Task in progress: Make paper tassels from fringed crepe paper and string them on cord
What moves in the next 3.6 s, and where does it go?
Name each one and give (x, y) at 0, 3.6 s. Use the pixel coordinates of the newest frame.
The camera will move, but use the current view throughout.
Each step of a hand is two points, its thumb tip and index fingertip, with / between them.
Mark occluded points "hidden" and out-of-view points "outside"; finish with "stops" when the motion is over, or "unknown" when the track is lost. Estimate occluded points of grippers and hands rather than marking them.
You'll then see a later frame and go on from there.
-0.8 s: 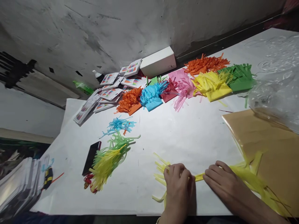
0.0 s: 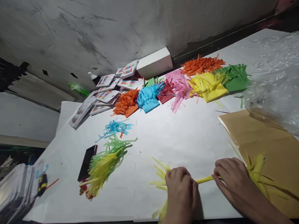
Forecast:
yellow fringed crepe paper sheet: (205, 179) (192, 211)
left hand: (190, 180)/(195, 184) (190, 190)/(196, 191)

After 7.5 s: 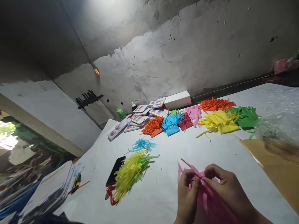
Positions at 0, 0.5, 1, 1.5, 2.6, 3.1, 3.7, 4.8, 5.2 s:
folded stack of pink fringed paper: (202, 193) (204, 193) (203, 189) (208, 194) (180, 163) (193, 112) (202, 124) stops
pink fringed crepe paper sheet: hidden hidden hidden hidden hidden hidden (246, 171) (239, 185) (258, 169)
left hand: (199, 176)/(199, 176) (200, 177)/(201, 182) (202, 181)/(205, 183) (200, 183)/(201, 188) (167, 147)/(166, 150) (190, 100)/(188, 98) (236, 160)/(236, 163) (228, 185)/(266, 210) (225, 202)/(230, 194)
right hand: (202, 176)/(204, 180) (206, 179)/(203, 182) (212, 183)/(206, 183) (209, 179)/(211, 187) unknown

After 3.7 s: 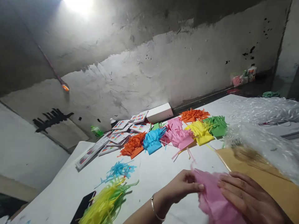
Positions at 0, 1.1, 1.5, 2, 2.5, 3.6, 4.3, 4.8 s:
pink fringed crepe paper sheet: (216, 196) (213, 214) (227, 190) (198, 216) (197, 216) (201, 219) (198, 209) (196, 209)
left hand: (205, 186)/(209, 185) (202, 218)/outside outside outside/(188, 223) outside outside (184, 205)/(186, 210) (192, 217)/(190, 208)
right hand: (235, 201)/(219, 193) (227, 187)/(211, 180) (260, 194)/(236, 180) outside/(206, 219) outside/(223, 209) outside (205, 197)/(208, 202) (203, 216)/(199, 220)

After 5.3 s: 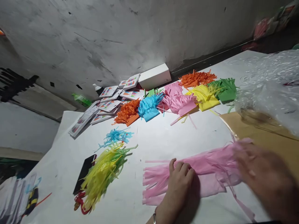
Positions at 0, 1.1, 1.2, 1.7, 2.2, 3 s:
pink fringed crepe paper sheet: (199, 166) (194, 172) (194, 172) (199, 176) (197, 175) (202, 177)
left hand: (190, 171)/(193, 173) (184, 171)/(185, 172) (187, 172)/(188, 170) (190, 178)/(191, 181) (189, 173)/(190, 175) (190, 179)/(194, 181)

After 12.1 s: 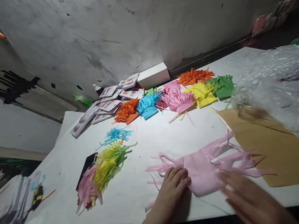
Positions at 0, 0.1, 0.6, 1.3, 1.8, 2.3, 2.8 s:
pink fringed crepe paper sheet: (200, 173) (197, 176) (201, 173) (192, 172) (200, 180) (196, 178) (201, 186)
left hand: (186, 184)/(191, 181) (185, 186)/(190, 184) (189, 181)/(194, 185) (173, 170)/(178, 160) (189, 183)/(192, 188) (186, 175)/(188, 179) (190, 185)/(194, 191)
right hand: (239, 190)/(220, 183) (222, 189)/(203, 182) (215, 179)/(212, 182) (214, 180)/(201, 177) (217, 180)/(210, 184) (209, 179)/(202, 182) (218, 185)/(207, 186)

